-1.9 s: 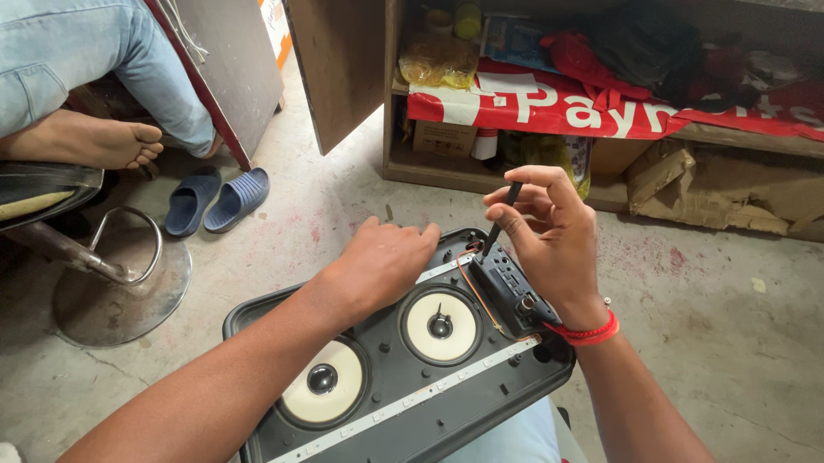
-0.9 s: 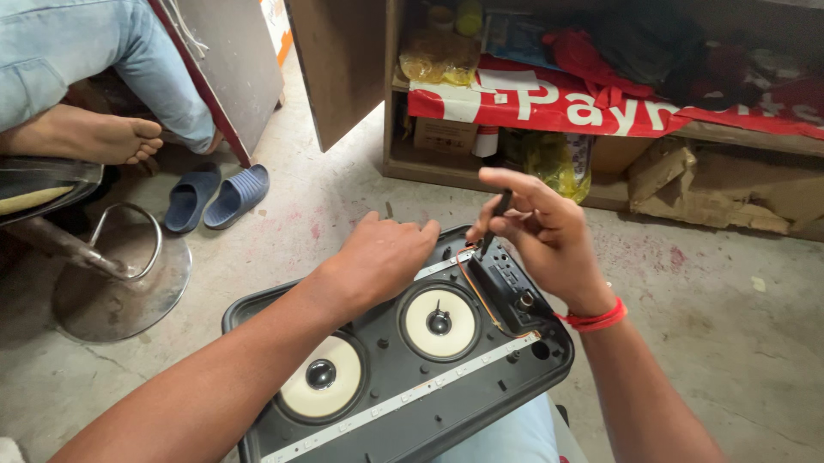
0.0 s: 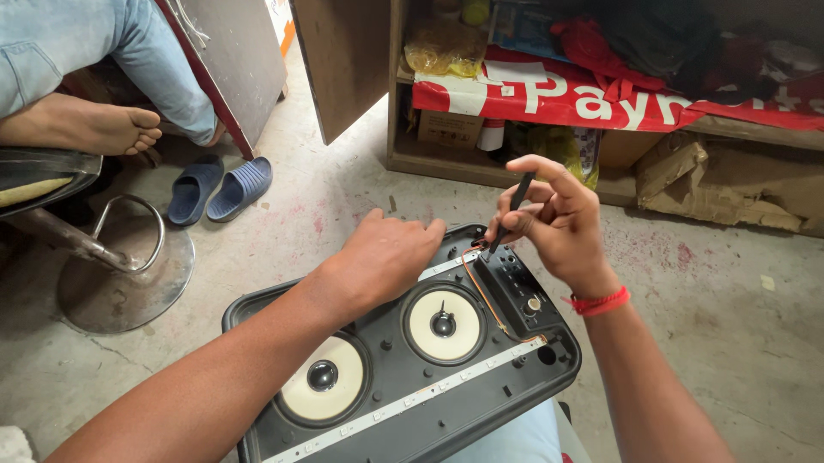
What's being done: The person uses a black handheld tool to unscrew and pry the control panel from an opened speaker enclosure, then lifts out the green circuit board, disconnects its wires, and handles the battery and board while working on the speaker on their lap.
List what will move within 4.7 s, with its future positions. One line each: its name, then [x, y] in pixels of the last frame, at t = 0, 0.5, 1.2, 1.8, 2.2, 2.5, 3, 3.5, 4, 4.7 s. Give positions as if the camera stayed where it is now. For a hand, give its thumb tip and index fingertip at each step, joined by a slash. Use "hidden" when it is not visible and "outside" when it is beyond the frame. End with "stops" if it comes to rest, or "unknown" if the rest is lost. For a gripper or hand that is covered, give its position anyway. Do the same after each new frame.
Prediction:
right hand: [502, 216]/[508, 163] [494, 216]/[507, 165] [507, 211]/[509, 165] [504, 209]/[507, 165] [502, 207]/[516, 166] [499, 213]/[501, 173] [504, 208]/[514, 165] [505, 202]/[519, 162] [515, 201]/[535, 152] [511, 200]/[522, 164]

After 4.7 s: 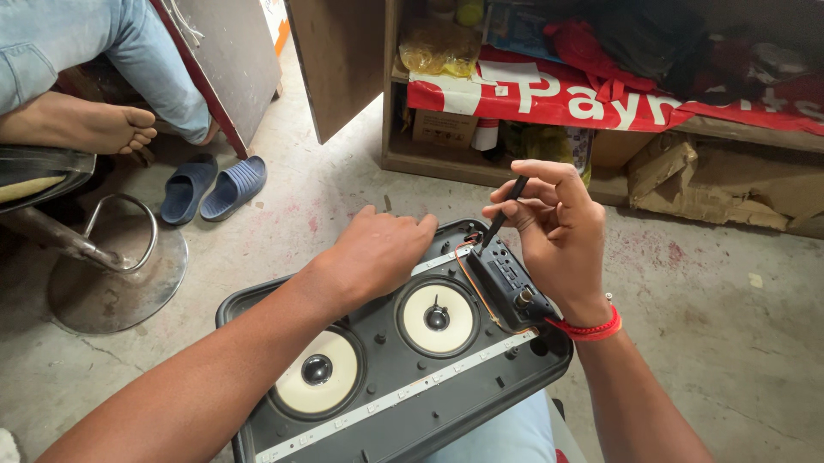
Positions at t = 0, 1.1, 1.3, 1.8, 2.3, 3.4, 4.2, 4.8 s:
black screwdriver: [503, 212] [499, 213] [501, 214] [500, 217] [495, 217] [495, 220] [504, 218] [551, 197]
left hand: [400, 250]/[414, 239] [441, 252]/[437, 232] [466, 258]/[468, 245] [464, 262]/[474, 251] [465, 266]/[476, 246] [467, 264]/[473, 250] [469, 263]/[474, 249] [472, 259]/[469, 252]
right hand: [505, 200]/[515, 164] [493, 208]/[511, 164] [496, 212]/[511, 165] [499, 212]/[520, 164] [482, 218]/[504, 164] [491, 220]/[508, 168] [505, 220]/[517, 170] [548, 187]/[586, 160]

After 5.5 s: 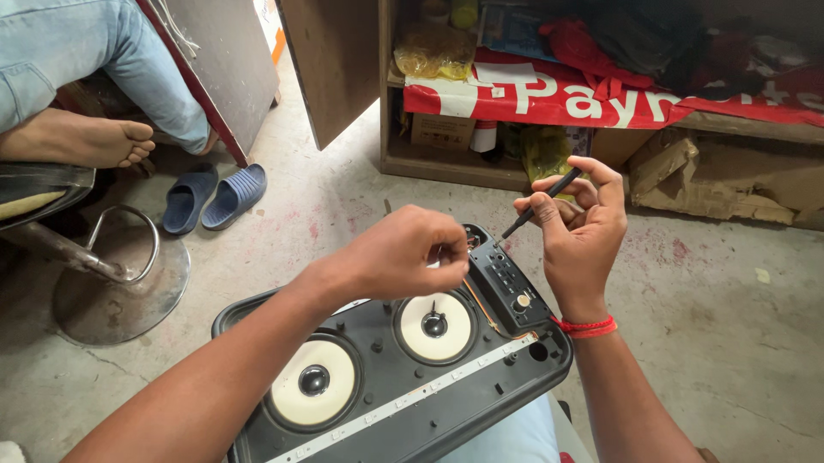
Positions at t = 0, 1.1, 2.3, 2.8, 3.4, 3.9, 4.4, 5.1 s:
black screwdriver: [538, 203] [528, 208] [520, 196] [522, 202] [518, 207] [508, 208] [518, 214] [515, 204]
left hand: [458, 269]/[452, 266] [429, 242]/[413, 240] [419, 249]/[406, 251] [417, 243]/[399, 252] [406, 249]/[408, 252] [409, 246]/[399, 254] [401, 252]/[401, 263] [405, 249]/[401, 254]
right hand: [537, 192]/[570, 162] [527, 196]/[526, 162] [523, 191]/[517, 146] [559, 161]/[532, 179] [537, 153]/[548, 192] [514, 155]/[516, 186] [535, 162]/[540, 202] [536, 151]/[525, 173]

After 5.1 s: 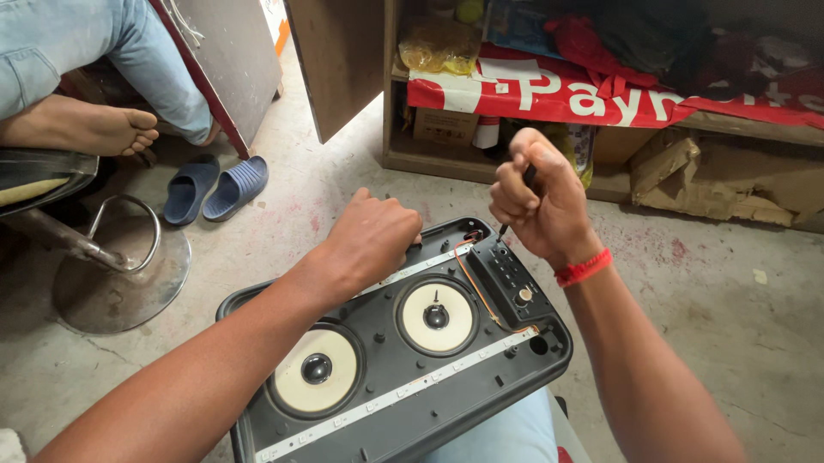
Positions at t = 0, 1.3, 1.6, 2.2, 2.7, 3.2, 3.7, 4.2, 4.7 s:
black screwdriver: [516, 201] [536, 201] [534, 200] [525, 191] [532, 201] [523, 206] [519, 206] [530, 204] [537, 202]
right hand: [539, 148]/[527, 170] [526, 206]/[529, 195] [524, 209]/[530, 199] [517, 205]/[523, 156] [581, 158]/[553, 163] [549, 149]/[550, 187] [530, 154]/[551, 186] [563, 160]/[546, 177] [530, 194]/[562, 164]

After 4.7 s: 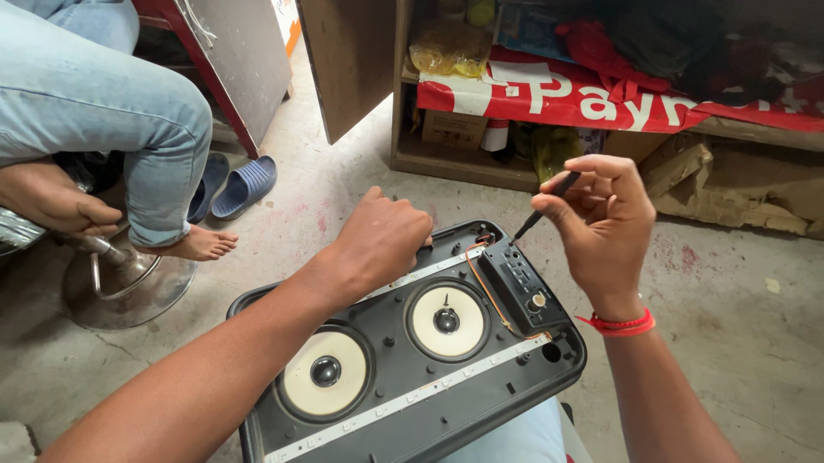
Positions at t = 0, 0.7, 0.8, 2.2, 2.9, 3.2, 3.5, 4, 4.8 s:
right hand: [537, 197]/[570, 169] [549, 194]/[568, 169] [548, 192]/[566, 165] [549, 181]/[552, 164] [545, 184]/[548, 152] [537, 188]/[568, 171] [543, 191]/[571, 178] [534, 194]/[561, 172] [538, 199]/[556, 171]

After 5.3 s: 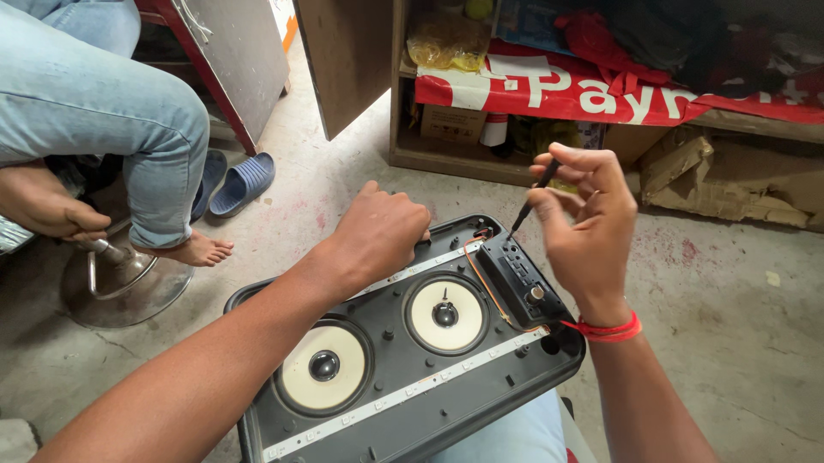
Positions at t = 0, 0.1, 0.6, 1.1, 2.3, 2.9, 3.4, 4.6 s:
left hand: [415, 240]/[407, 246] [417, 238]/[406, 245] [417, 239]/[405, 248] [431, 239]/[415, 246] [419, 233]/[401, 240] [419, 232]/[404, 241] [411, 235]/[398, 242] [438, 238]/[435, 218]
right hand: [532, 193]/[555, 161] [516, 196]/[550, 154] [519, 190]/[550, 155] [538, 190]/[571, 162] [524, 168]/[545, 156] [530, 180]/[549, 159] [530, 184]/[532, 140] [525, 191]/[534, 148]

